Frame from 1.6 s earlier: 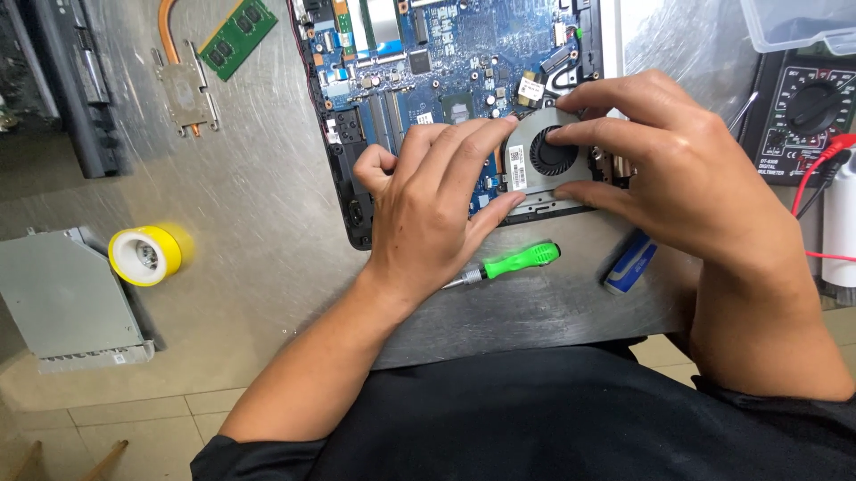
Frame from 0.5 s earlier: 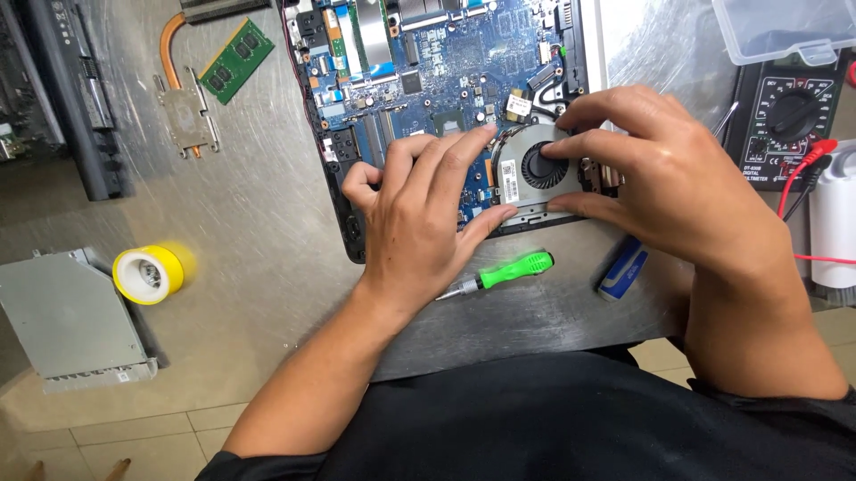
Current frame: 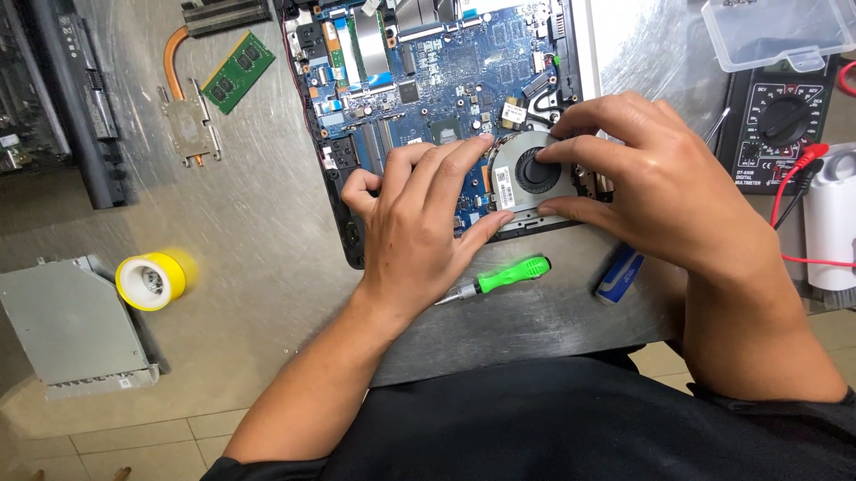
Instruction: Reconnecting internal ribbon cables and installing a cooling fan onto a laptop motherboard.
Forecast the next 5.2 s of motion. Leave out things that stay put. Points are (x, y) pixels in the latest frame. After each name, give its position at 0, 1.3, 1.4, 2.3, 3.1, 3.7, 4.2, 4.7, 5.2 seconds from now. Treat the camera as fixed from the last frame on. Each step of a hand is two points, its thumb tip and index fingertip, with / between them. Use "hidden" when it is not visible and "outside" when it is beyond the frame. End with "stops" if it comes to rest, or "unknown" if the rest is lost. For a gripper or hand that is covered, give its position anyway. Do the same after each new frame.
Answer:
silver laptop cooling fan: (532, 171) (532, 173) (533, 172) (535, 223) (521, 224) (553, 230) (554, 229) (548, 203) (548, 180)
left hand: (511, 212)/(485, 138) (505, 220)/(488, 142) (504, 221)/(490, 143) (512, 238)/(486, 150) (497, 222)/(492, 204) (533, 247)/(514, 191) (552, 261)/(545, 248) (530, 238)/(540, 226) (536, 215)/(543, 197)
right hand: (542, 205)/(548, 154) (539, 221)/(544, 121) (538, 217)/(547, 124) (534, 183)/(542, 163) (546, 154)/(550, 153) (558, 170)/(563, 161) (532, 179)/(538, 178) (515, 162)/(530, 163) (504, 160)/(526, 152)

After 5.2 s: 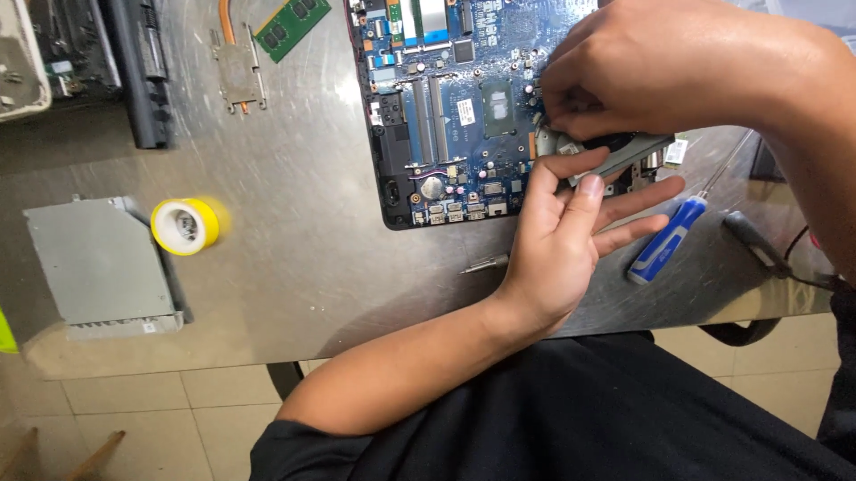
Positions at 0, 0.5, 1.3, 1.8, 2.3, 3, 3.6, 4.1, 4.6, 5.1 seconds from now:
silver laptop cooling fan: (609, 147) (612, 141) (615, 137) (613, 138) (613, 137) (611, 136) (612, 143) (609, 150) (587, 128) (594, 140)
left hand: (595, 180)/(604, 163) (599, 176)/(606, 158) (602, 175)/(612, 159) (604, 170)/(614, 160) (604, 170)/(609, 161) (594, 168)/(605, 159) (594, 168)/(601, 166) (595, 171)/(599, 158) (580, 168)/(587, 163) (576, 181)/(559, 163)
right hand: (562, 126)/(584, 120) (563, 119)/(568, 115) (561, 118)/(575, 104) (563, 114)/(578, 99) (561, 119)/(578, 98) (563, 119)/(570, 98) (546, 123)/(557, 108) (542, 118)/(549, 109) (590, 151)/(586, 89) (621, 179)/(628, 150)

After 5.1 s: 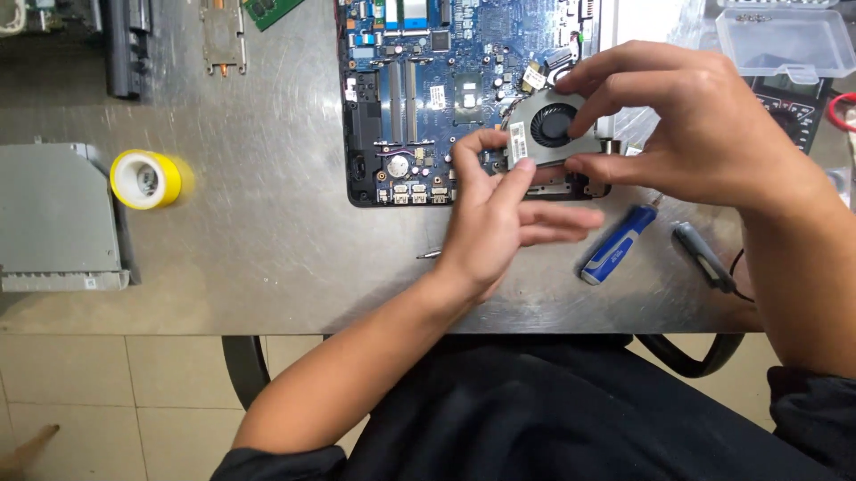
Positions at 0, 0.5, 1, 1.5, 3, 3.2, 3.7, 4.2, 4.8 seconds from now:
left hand: (528, 161)/(515, 145) (488, 108)/(488, 83) (497, 102)/(486, 104) (497, 107)/(479, 110) (490, 123)/(476, 101) (489, 154)/(481, 118) (491, 167)/(489, 130) (493, 169)/(489, 133) (497, 156)/(482, 144)
right hand: (570, 162)/(576, 134) (573, 173)/(584, 154) (561, 144)/(572, 130) (524, 78)/(550, 72) (557, 109)/(580, 72) (573, 188)/(583, 123) (564, 175)/(577, 130) (558, 164)/(565, 123) (533, 154)/(544, 113)

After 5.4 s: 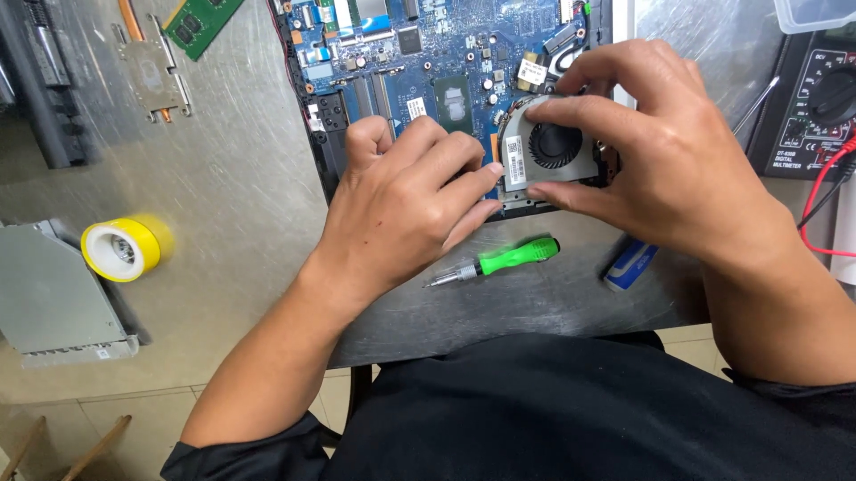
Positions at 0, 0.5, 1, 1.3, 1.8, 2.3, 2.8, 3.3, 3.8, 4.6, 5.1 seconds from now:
left hand: (492, 194)/(487, 169) (501, 203)/(513, 166) (513, 202)/(528, 175) (514, 207)/(525, 181) (521, 205)/(525, 187) (516, 226)/(526, 192) (506, 200)/(518, 185) (516, 207)/(530, 115) (513, 192)/(529, 85) (510, 191)/(526, 88) (520, 194)/(534, 85)
right hand: (531, 182)/(537, 109) (525, 190)/(552, 89) (573, 170)/(582, 116) (574, 168)/(587, 109) (575, 174)/(589, 110) (560, 165)/(568, 121) (559, 169)/(537, 127) stops

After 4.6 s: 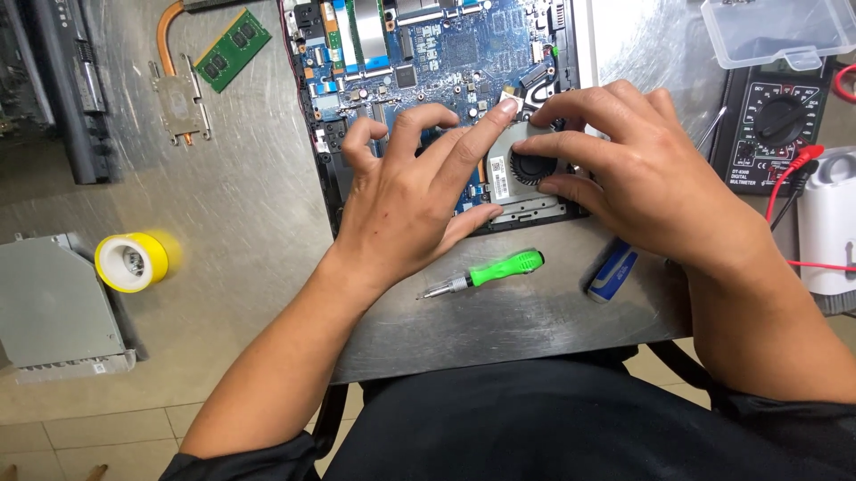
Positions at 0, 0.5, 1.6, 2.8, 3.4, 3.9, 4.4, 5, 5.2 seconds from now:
left hand: (496, 205)/(503, 108) (506, 209)/(511, 107) (479, 217)/(445, 187) (507, 211)/(511, 197) (507, 179)/(516, 185) (502, 184)/(519, 191) (499, 197)/(523, 200) (516, 185)/(553, 185) (516, 189)/(553, 186)
right hand: (540, 183)/(522, 145) (539, 181)/(522, 144) (533, 179)/(527, 142) (582, 175)/(567, 132) (570, 181)/(570, 139) (564, 182)/(570, 145) (564, 181)/(562, 143) (604, 163)/(619, 144) (589, 203)/(597, 166)

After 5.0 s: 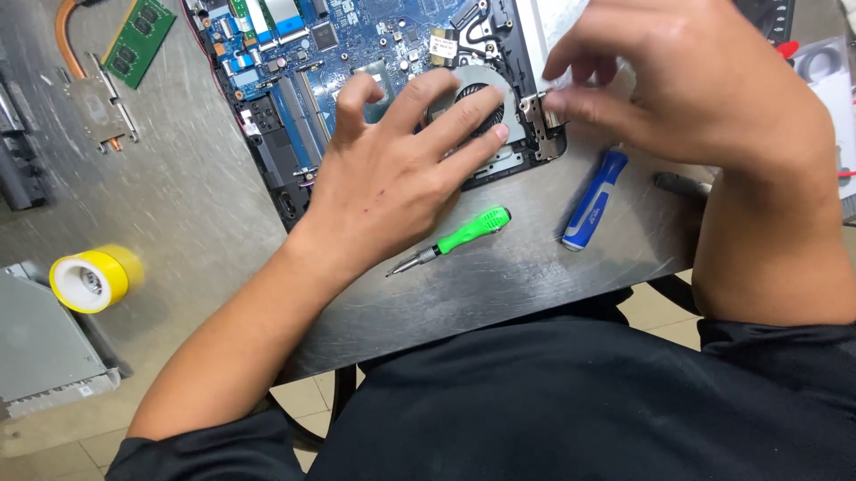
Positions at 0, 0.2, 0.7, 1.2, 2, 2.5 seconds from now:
left hand: (457, 140)/(496, 134) (458, 145)/(497, 135) (505, 207)/(498, 133) (493, 179)/(497, 130) (443, 122)/(434, 83) (411, 109)/(381, 27)
right hand: (552, 102)/(564, 77) (544, 149)/(544, 106) (543, 155)/(561, 89) (546, 170)/(540, 90) (518, 137)/(510, 85) (474, 150)/(475, 102)

